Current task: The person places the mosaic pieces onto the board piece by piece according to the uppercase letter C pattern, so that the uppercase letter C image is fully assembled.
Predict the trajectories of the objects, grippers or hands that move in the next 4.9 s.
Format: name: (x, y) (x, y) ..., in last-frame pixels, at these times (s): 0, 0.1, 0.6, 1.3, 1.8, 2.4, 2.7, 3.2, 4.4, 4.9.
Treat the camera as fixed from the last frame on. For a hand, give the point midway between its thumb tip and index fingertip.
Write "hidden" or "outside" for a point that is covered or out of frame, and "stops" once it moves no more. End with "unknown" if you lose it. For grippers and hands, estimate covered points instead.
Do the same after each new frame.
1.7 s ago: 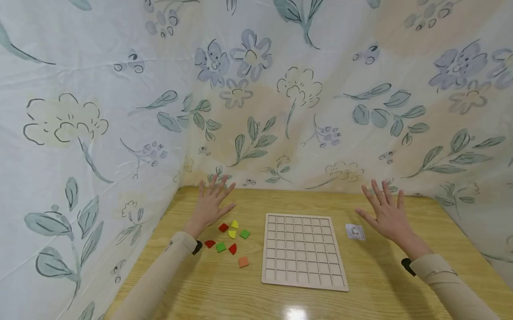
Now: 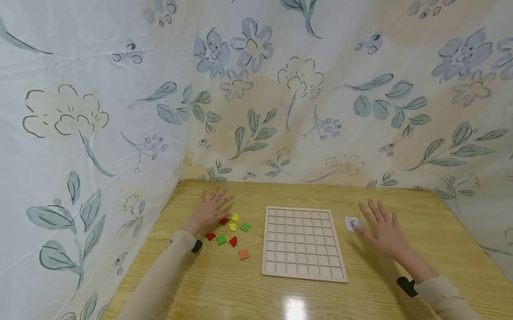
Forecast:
yellow quarter-circle tile: (235, 217) (235, 217) (235, 217) (235, 217) (236, 217) (242, 215) (245, 215) (252, 215) (272, 215) (279, 217)
left hand: (233, 205) (233, 206) (235, 212) (236, 216) (237, 218) (242, 217) (245, 217) (252, 218) (272, 219) (280, 220)
right hand: (361, 217) (359, 220) (351, 235) (344, 251) stops

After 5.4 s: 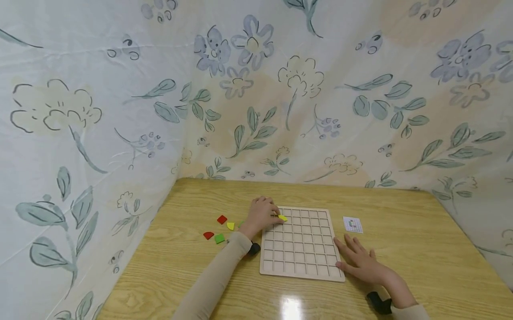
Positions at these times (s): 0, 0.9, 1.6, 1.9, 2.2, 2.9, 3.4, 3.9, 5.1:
left hand: (284, 220) (284, 220) (285, 221) (285, 221) (287, 222) (288, 223) (283, 220) (269, 220) (230, 219)

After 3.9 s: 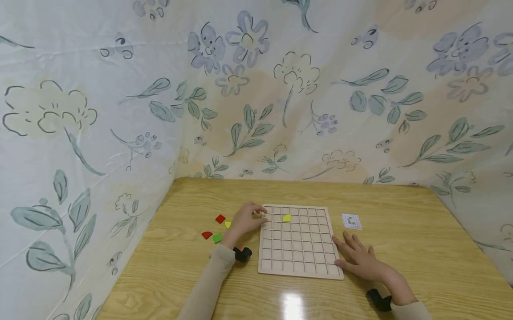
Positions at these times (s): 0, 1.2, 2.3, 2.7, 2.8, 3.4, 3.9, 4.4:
red square tile: (220, 219) (220, 219) (220, 219) (221, 218) (221, 217) (229, 211) (244, 211) (257, 212)
left hand: (269, 217) (230, 217) (221, 217) (220, 218) (220, 218) (229, 213) (243, 213) (255, 215)

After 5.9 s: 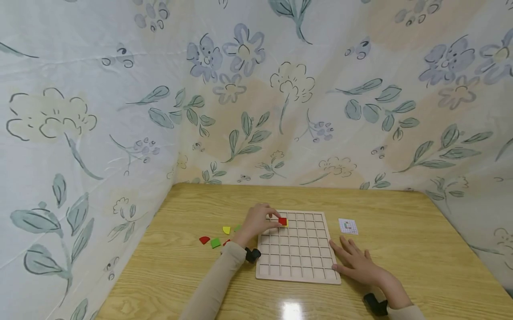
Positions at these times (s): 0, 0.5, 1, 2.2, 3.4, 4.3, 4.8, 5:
red square tile: (282, 221) (288, 222) (291, 224) stops
left hand: (283, 223) (289, 224) (291, 224) (293, 223) (268, 221) (235, 225) (229, 229) (230, 231)

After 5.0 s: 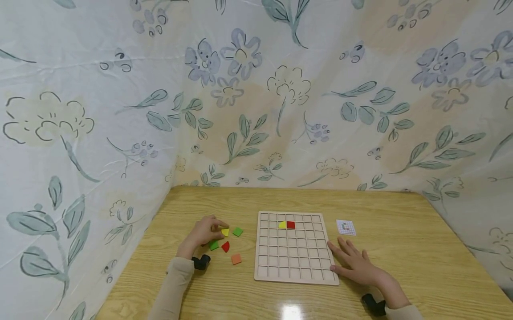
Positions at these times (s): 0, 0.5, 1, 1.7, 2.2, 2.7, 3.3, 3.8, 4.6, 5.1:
yellow quarter-circle tile: (225, 232) (226, 232) (234, 229) (249, 231) (260, 231) (273, 233) (283, 228) (293, 226) stops
left hand: (228, 233) (230, 233) (237, 231) (253, 232) (265, 233) (276, 234) (288, 230) (298, 228) stops

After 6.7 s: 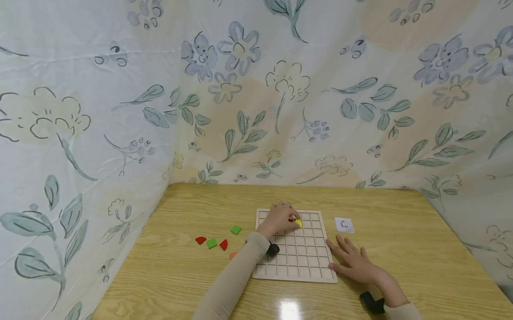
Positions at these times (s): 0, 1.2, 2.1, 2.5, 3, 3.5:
left hand: (303, 224) (299, 224) (288, 225) (277, 227) (256, 229) (240, 230)

